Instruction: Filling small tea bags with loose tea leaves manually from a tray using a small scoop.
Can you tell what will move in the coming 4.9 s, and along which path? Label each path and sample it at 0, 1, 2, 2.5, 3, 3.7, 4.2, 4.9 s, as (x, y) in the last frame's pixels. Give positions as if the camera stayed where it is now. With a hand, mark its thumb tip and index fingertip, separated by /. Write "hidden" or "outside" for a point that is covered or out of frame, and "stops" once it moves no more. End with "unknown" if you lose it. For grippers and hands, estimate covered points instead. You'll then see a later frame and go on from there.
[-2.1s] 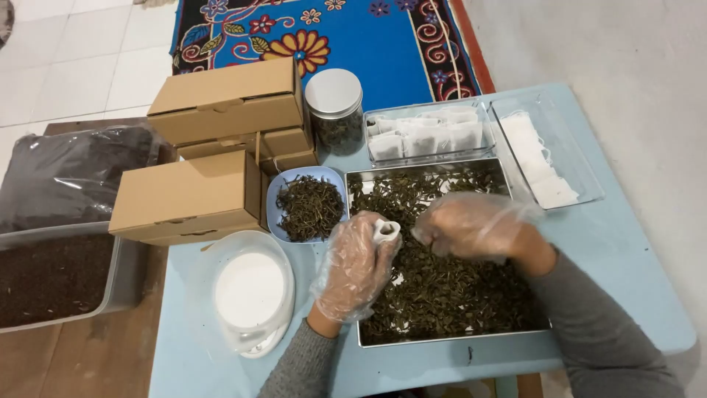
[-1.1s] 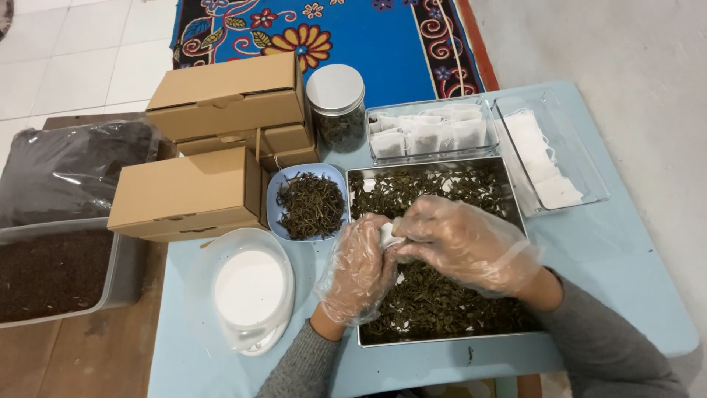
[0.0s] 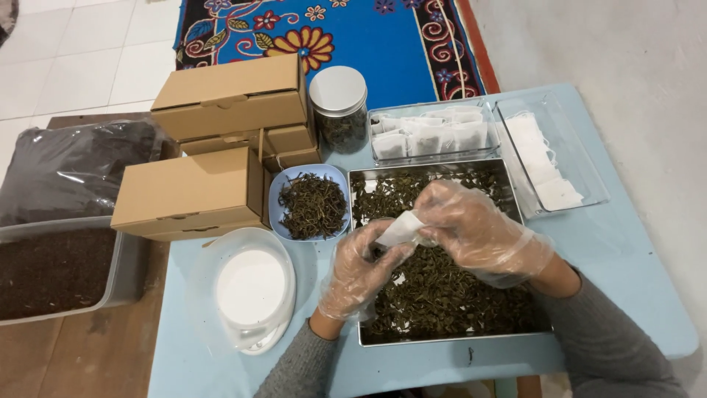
small white tea bag: (400, 230) (395, 238) (388, 235) (394, 237) (379, 228) (385, 230) (395, 236) (390, 234)
left hand: (409, 245)/(408, 231) (401, 239)/(402, 232) (399, 237)/(389, 234) (401, 236)/(394, 236) (386, 224)/(381, 223) (390, 228)/(383, 225) (399, 241)/(393, 233) (397, 235)/(394, 232)
right hand: (419, 223)/(414, 227) (433, 209)/(423, 205) (436, 199)/(433, 194) (425, 213)/(420, 214) (434, 200)/(423, 198) (432, 225)/(422, 226) (418, 229)/(411, 225) (413, 221)/(407, 219)

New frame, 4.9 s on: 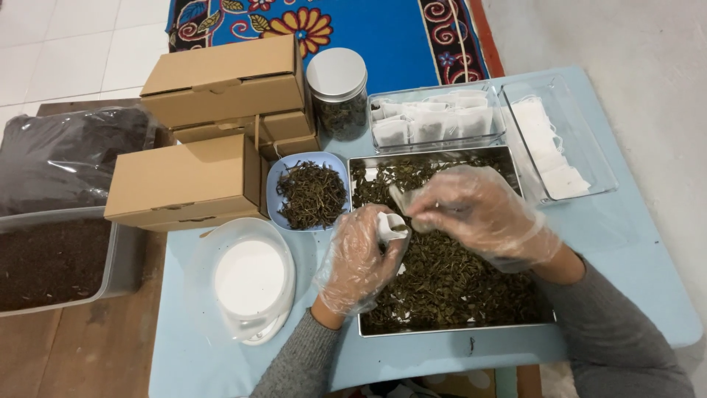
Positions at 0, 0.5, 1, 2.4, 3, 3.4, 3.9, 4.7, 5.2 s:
small white tea bag: (391, 228) (388, 233) (387, 231) (395, 227) (398, 232) (395, 226) (388, 225) (401, 228) (411, 240)
left hand: (398, 228)/(394, 226) (400, 234)/(393, 221) (403, 236)/(396, 224) (402, 237)/(398, 217) (389, 230)/(397, 233) (407, 231)/(400, 218) (410, 234)/(391, 219) (412, 237)/(401, 227) (420, 247)/(414, 233)
right hand: (414, 215)/(408, 213) (405, 253)/(409, 239) (400, 243)/(399, 238) (417, 220)/(415, 217) (414, 235)/(408, 237) (411, 225)/(414, 228) (430, 226)/(428, 213) (443, 223)/(446, 228) (438, 230)/(436, 235)

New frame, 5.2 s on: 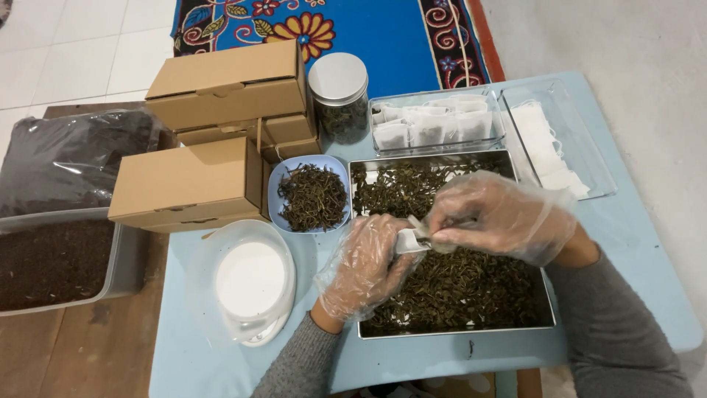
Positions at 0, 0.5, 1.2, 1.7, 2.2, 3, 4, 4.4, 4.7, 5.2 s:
small white tea bag: (410, 241) (395, 230) (392, 232) (399, 226) (408, 243) (381, 220) (397, 224) (404, 230) (398, 233) (402, 229)
left hand: (419, 248)/(413, 234) (405, 239)/(398, 224) (402, 238)/(395, 224) (404, 235)/(401, 216) (399, 238)/(403, 236) (396, 230)/(389, 217) (407, 233)/(398, 217) (412, 241)/(405, 222) stops
right hand: (437, 232)/(435, 236) (414, 242)/(417, 228) (418, 231)/(414, 236) (422, 212)/(416, 222) (423, 223)/(406, 232) (482, 174)/(478, 179) (458, 202)/(453, 197) (425, 215)/(425, 207) (417, 220)/(415, 214) (433, 220)/(430, 192)

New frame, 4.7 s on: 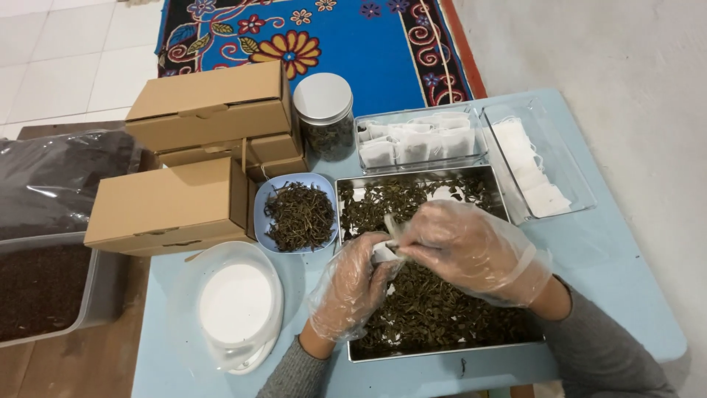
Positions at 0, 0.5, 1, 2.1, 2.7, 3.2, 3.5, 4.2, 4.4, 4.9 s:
small white tea bag: (384, 253) (388, 249) (354, 231) (358, 230) (367, 232) (386, 244) (386, 246) (383, 245) (384, 249) (375, 233)
left hand: (394, 258)/(391, 241) (397, 259)/(391, 242) (374, 239)/(361, 228) (374, 238)/(360, 226) (379, 243)/(365, 228) (392, 254)/(384, 230) (391, 255)/(386, 233) (392, 257)/(384, 231) (398, 258)/(390, 239) (377, 246)/(375, 233)
right hand: (403, 239)/(401, 234) (419, 240)/(414, 213) (433, 248)/(425, 235) (440, 232)/(446, 234) (433, 228)/(431, 229) (422, 236)/(425, 231) (412, 230)/(415, 220) (428, 238)/(404, 225) (412, 237)/(405, 240) (440, 256)/(441, 252)

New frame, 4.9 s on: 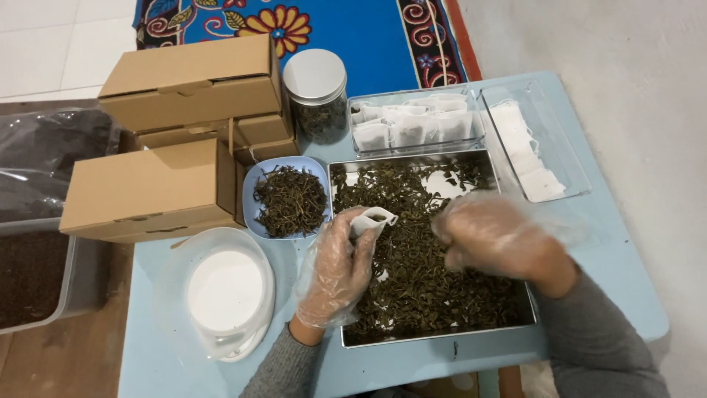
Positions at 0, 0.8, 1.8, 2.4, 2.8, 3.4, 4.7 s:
small white tea bag: (371, 221) (390, 231) (381, 230) (393, 250) (388, 256) (394, 264) (358, 233)
left hand: (373, 234)/(370, 222) (393, 237)/(388, 222) (391, 244)/(386, 224) (382, 243)/(387, 240) (378, 247)/(386, 252) (381, 254)/(392, 244) (382, 236)/(368, 222)
right hand: (436, 244)/(437, 240) (417, 215)/(412, 210) (406, 221)/(403, 217) (402, 233)/(397, 227) (399, 237)/(400, 236) (419, 250)/(394, 255) (419, 249)/(414, 232)

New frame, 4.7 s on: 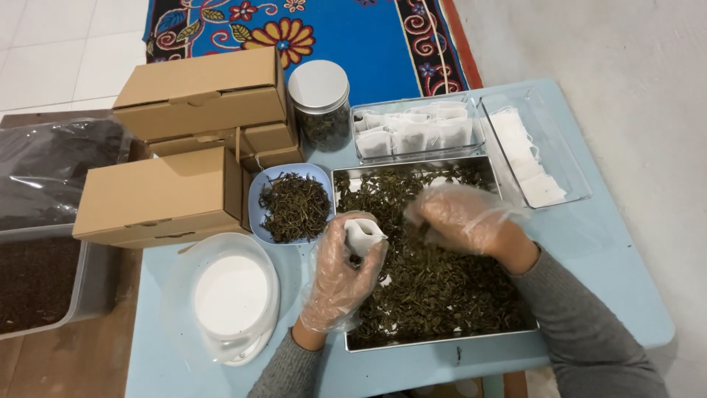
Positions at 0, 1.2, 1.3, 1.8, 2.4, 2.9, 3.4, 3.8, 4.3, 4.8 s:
small white tea bag: (362, 235) (388, 244) (389, 245) (377, 240) (380, 241) (385, 241) (375, 242) (381, 232) (385, 235) (392, 244)
left hand: (386, 239)/(372, 224) (393, 248)/(392, 235) (396, 250)/(395, 236) (390, 243)/(383, 226) (390, 245)/(384, 229) (394, 247)/(390, 229) (392, 248)/(382, 223) (387, 247)/(379, 226) (392, 250)/(388, 231) (395, 249)/(392, 234)
right hand: (422, 252)/(417, 236) (412, 229)/(411, 224) (406, 235)/(406, 229) (451, 224)/(455, 219) (437, 202)/(434, 198) (408, 225)/(399, 220) (397, 232)/(383, 233) (411, 225)/(404, 215) (406, 224)/(404, 225) (408, 224)/(401, 233)

